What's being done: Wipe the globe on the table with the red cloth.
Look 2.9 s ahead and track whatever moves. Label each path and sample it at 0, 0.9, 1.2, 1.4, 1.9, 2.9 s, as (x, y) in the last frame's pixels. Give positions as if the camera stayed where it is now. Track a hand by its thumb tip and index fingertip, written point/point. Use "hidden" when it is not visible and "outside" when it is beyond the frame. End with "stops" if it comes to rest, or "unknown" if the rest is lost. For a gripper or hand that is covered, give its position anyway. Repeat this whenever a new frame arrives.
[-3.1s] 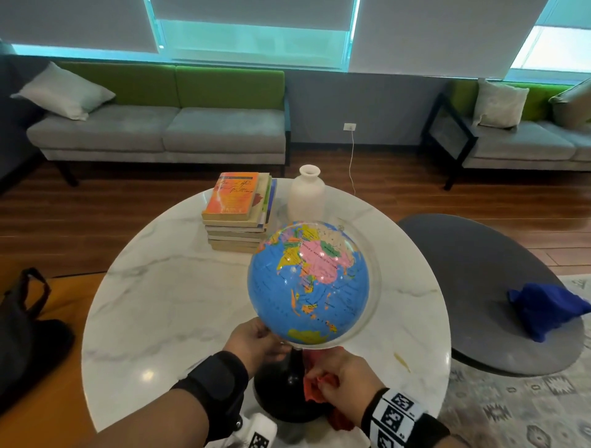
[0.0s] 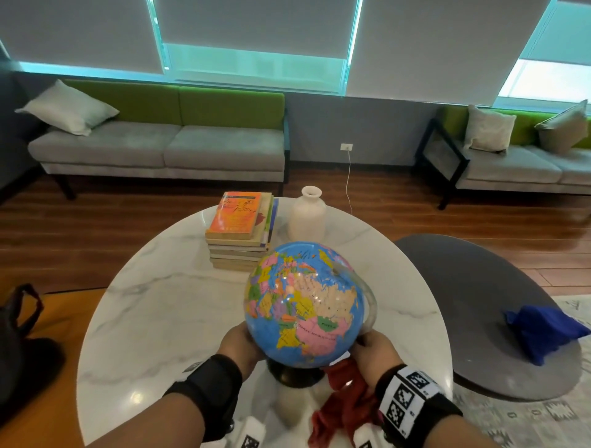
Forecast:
blue desk globe: (305, 305) (376, 225) (380, 207) (381, 200) (382, 194) (390, 192)
red cloth: (346, 402) (373, 314) (376, 292) (378, 286) (378, 282) (364, 342)
left hand: (264, 352)/(268, 333) (276, 348)/(269, 302) (275, 347)/(268, 302) (274, 347)/(268, 302) (275, 346)/(269, 300) (373, 346)/(370, 331)
right hand: (348, 342)/(343, 344) (402, 263)/(404, 261) (404, 230)/(402, 228) (404, 222)/(405, 220) (393, 229)/(396, 228) (367, 295)/(365, 288)

